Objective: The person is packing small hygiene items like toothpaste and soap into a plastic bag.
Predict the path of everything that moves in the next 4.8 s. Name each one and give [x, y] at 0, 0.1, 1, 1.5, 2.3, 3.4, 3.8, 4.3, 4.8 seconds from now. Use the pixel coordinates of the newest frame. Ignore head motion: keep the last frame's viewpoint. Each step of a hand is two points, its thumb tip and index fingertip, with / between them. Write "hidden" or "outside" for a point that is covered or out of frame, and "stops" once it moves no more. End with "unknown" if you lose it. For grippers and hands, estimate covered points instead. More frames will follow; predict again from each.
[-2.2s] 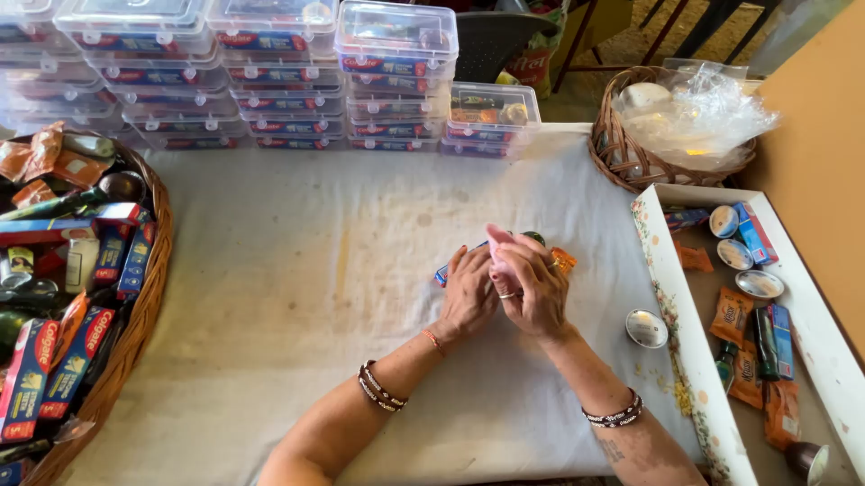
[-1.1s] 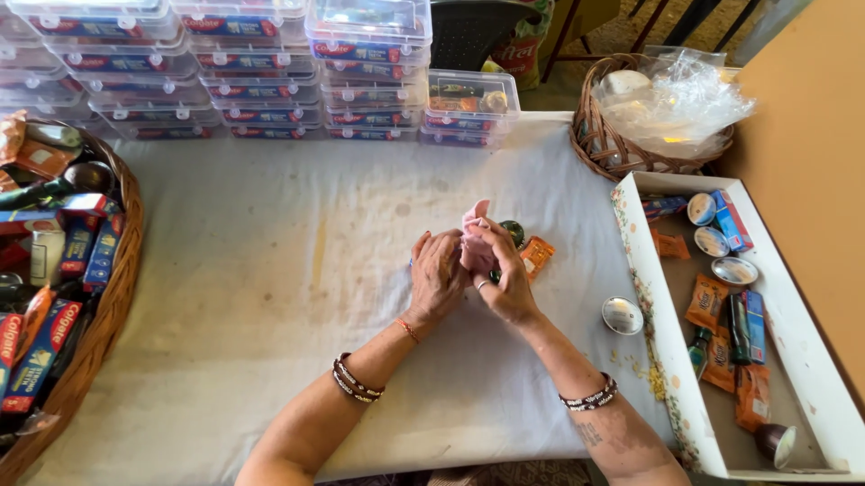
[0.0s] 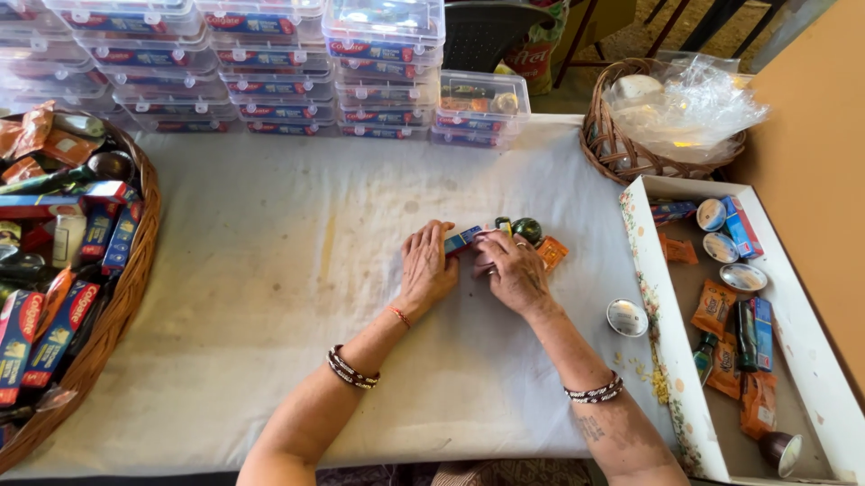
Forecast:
pink cloth: [484, 254] [487, 249] [488, 230] [468, 234] [478, 246] [446, 249] [490, 227] [486, 227] [462, 238]
small blue and red toothpaste box: [457, 243] [453, 244] [453, 255] [446, 254] [449, 258] [470, 242] [458, 253] [456, 248] [444, 256]
left hand: [451, 259]/[449, 225] [446, 259]/[438, 225] [444, 272]/[435, 255] [433, 252]/[435, 247] [445, 269]/[436, 259] [436, 269]/[434, 248] [443, 260]/[436, 258] [439, 255]/[436, 248] [444, 269]/[435, 250]
right hand: [495, 265]/[479, 244] [497, 262]/[481, 243] [502, 253]/[488, 224] [471, 250]/[460, 236] [478, 250]/[475, 233] [462, 263]/[444, 245] [496, 237]/[491, 216] [499, 246]/[484, 222] [478, 250]/[459, 238]

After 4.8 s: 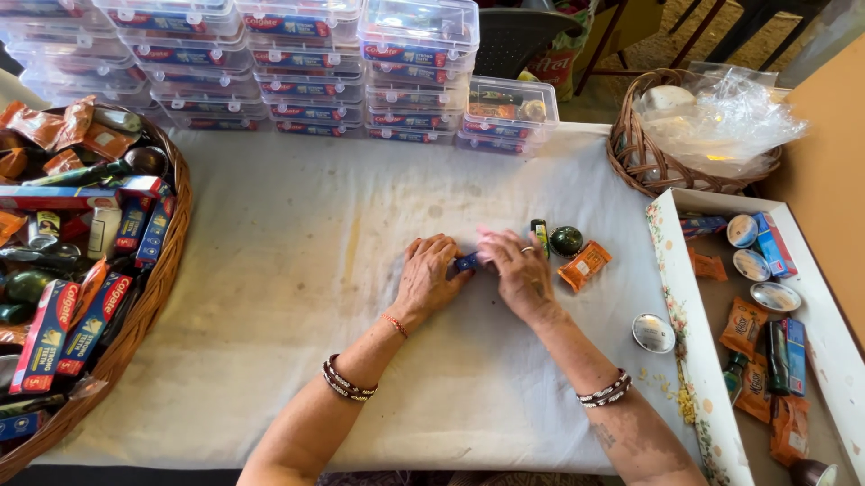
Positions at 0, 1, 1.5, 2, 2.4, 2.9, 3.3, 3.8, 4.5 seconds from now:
pink cloth: [485, 244] [514, 227] [512, 231] [515, 228] [514, 236] [497, 236] [497, 236] [519, 232] [504, 230]
small blue and red toothpaste box: [468, 262] [478, 256] [478, 254] [459, 221] stops
small dark green bottle: [539, 238] [539, 238] [539, 238] [513, 251] [493, 262] [487, 264] [485, 264] [495, 258] [487, 258]
left hand: [467, 275]/[459, 256] [461, 271]/[456, 252] [462, 269]/[457, 252] [464, 257]/[453, 230] [485, 289]/[466, 267] [476, 278]/[462, 268] [469, 276]/[463, 260] [470, 272]/[461, 262] [476, 277]/[463, 261]
right hand: [501, 257]/[482, 244] [522, 248]/[511, 224] [527, 249]/[507, 234] [517, 244]/[513, 226] [529, 236]/[526, 220] [503, 251]/[499, 238] [499, 252]/[498, 238] [523, 237]/[528, 226] [511, 240]/[507, 227]

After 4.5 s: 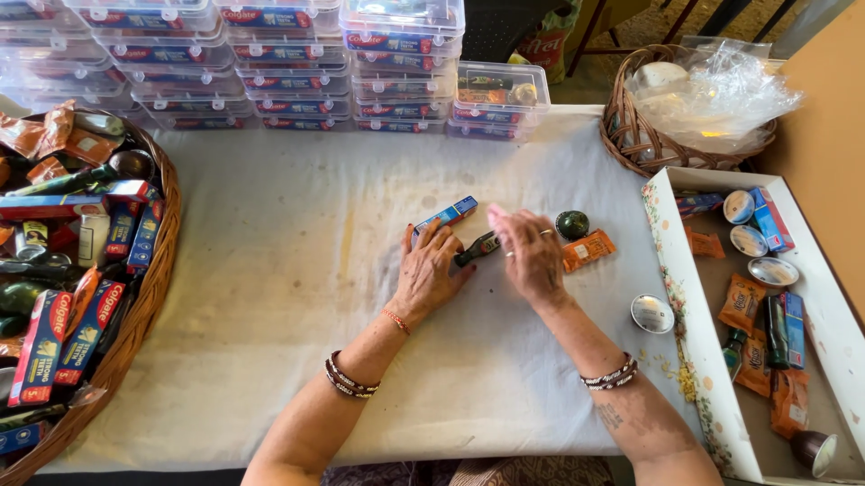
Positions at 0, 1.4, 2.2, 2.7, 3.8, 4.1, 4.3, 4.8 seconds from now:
pink cloth: [497, 220] [486, 224] [469, 245] [496, 225] [504, 232] [474, 240] [487, 240] [464, 241]
small dark green bottle: [478, 248] [473, 254] [458, 255] [479, 253] [479, 249] [463, 257] [472, 253] [457, 258]
right hand: [505, 230]/[500, 217] [491, 240]/[488, 226] [493, 262]/[466, 236] [502, 235]/[496, 223] [514, 248]/[500, 223] [477, 251]/[469, 235] [508, 253]/[484, 234] [480, 262]/[465, 237]

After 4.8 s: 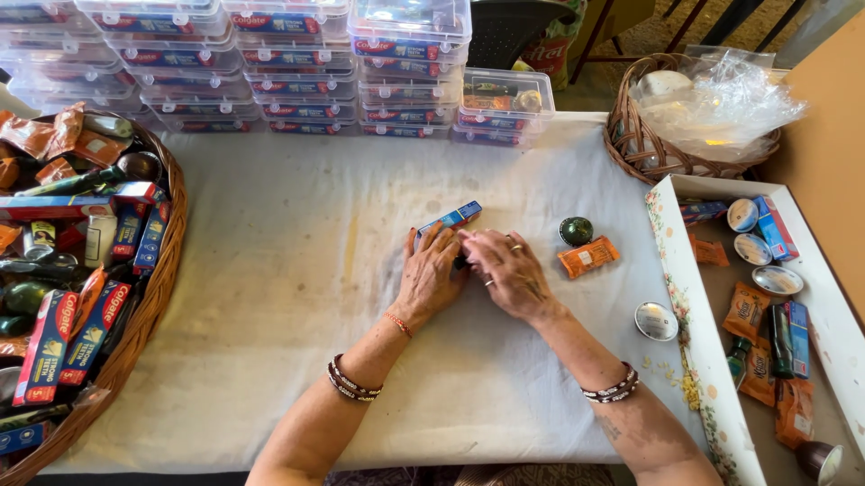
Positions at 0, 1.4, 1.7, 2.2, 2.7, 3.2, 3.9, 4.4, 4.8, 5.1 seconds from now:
pink cloth: [468, 244] [480, 243] [490, 242] [474, 245] [477, 240] [518, 227] [511, 231] [473, 252] [512, 230] [476, 245]
small blue and red toothpaste box: [451, 219] [451, 219] [451, 219] [451, 219] [451, 219] [451, 219] [448, 223] [467, 264] [485, 249] [463, 259]
small dark green bottle: [461, 261] [467, 259] [472, 256] [472, 258] [468, 261] [479, 226] [414, 208] stops
left hand: [461, 266]/[460, 244] [465, 270]/[458, 253] [465, 268]/[459, 253] [464, 259]/[461, 251] [467, 271]/[459, 254] [455, 243]/[451, 229] [433, 241]/[418, 222] [465, 278]/[466, 250] [468, 263]/[464, 252] [464, 262]/[460, 245]
right hand: [484, 265]/[468, 240] [495, 254]/[476, 240] [510, 252]/[485, 234] [505, 261]/[476, 239] [495, 251]/[473, 239] [522, 238]/[520, 219] [525, 256]/[512, 225] [497, 267]/[473, 238] [520, 235]/[521, 219] [501, 258]/[473, 238]

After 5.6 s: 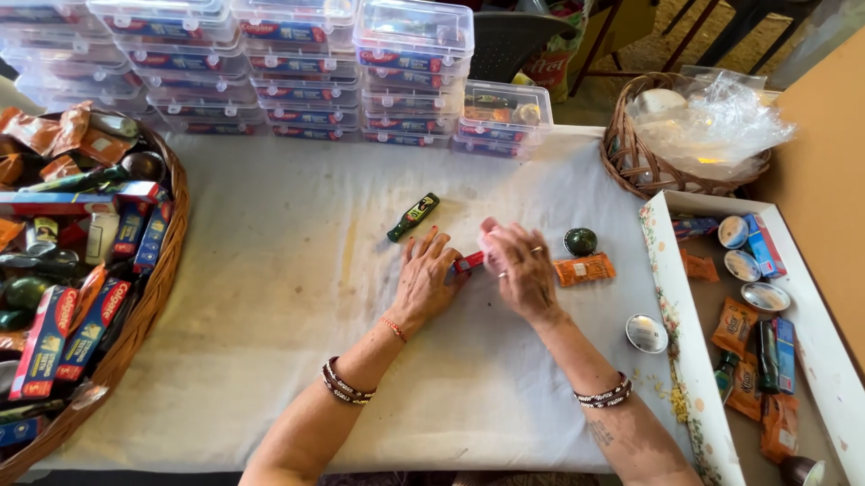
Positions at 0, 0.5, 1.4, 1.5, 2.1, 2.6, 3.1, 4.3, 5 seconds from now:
pink cloth: [489, 240] [510, 242] [472, 261] [477, 258] [469, 260] [489, 241] [514, 240] [501, 242] [600, 223]
small blue and red toothpaste box: [469, 263] [484, 260] [462, 264] [463, 265] [461, 261] [473, 264] [482, 258] [473, 256] [428, 224]
left hand: [464, 276]/[457, 259] [462, 268]/[456, 263] [461, 277]/[459, 255] [461, 275]/[459, 259] [458, 265]/[454, 260] [467, 278]/[457, 259] [465, 268]/[452, 262] [459, 271]/[451, 255] [426, 244]/[411, 218]
right hand: [493, 256]/[489, 236] [522, 252]/[516, 226] [496, 274]/[472, 247] [504, 269]/[478, 246] [492, 271]/[470, 249] [502, 248]/[493, 233] [529, 257]/[517, 228] [519, 260]/[505, 230] [597, 230]/[613, 220]

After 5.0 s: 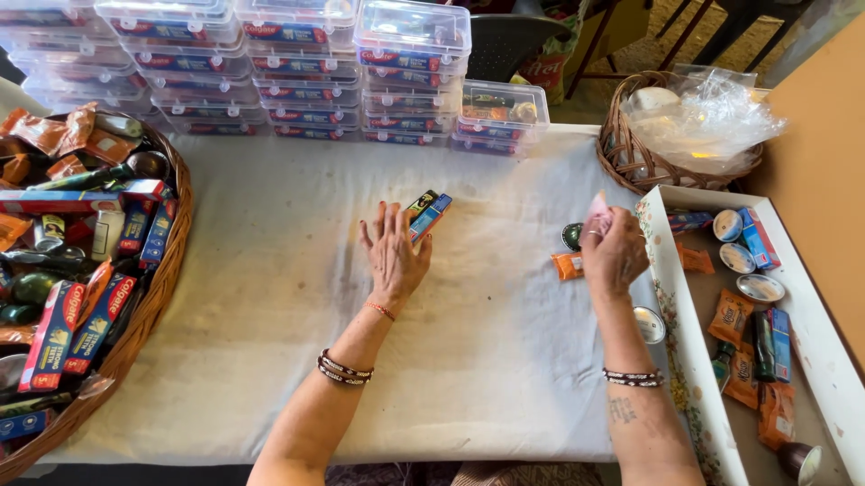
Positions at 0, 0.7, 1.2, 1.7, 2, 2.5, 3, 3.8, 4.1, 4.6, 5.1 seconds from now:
pink cloth: [597, 215] [565, 236] [517, 247] [500, 242] [480, 246] [509, 236] [499, 238] [519, 234] [505, 235] [480, 239] [505, 239]
orange soap packet: [570, 266] [541, 267] [476, 272] [480, 254] [500, 231] [491, 262] [492, 259] [491, 252] [472, 244] [476, 256] [485, 255]
left hand: [426, 238]/[411, 212] [467, 266]/[469, 245] [467, 297]/[484, 262] [475, 281]/[462, 264] [468, 280]/[459, 265] [476, 285]/[482, 264] [473, 280]/[478, 269] [474, 271]/[477, 258] [454, 258]/[449, 254] [468, 267]/[467, 255] [470, 268]/[467, 258]
right hand: [594, 221]/[610, 211] [560, 237]/[565, 243] [520, 240]/[526, 235] [501, 257]/[496, 231] [506, 265]/[484, 236] [516, 238]/[517, 225] [512, 246]/[508, 229] [527, 234]/[525, 223] [524, 246]/[514, 224] [499, 247]/[493, 230] [516, 244]/[512, 228]

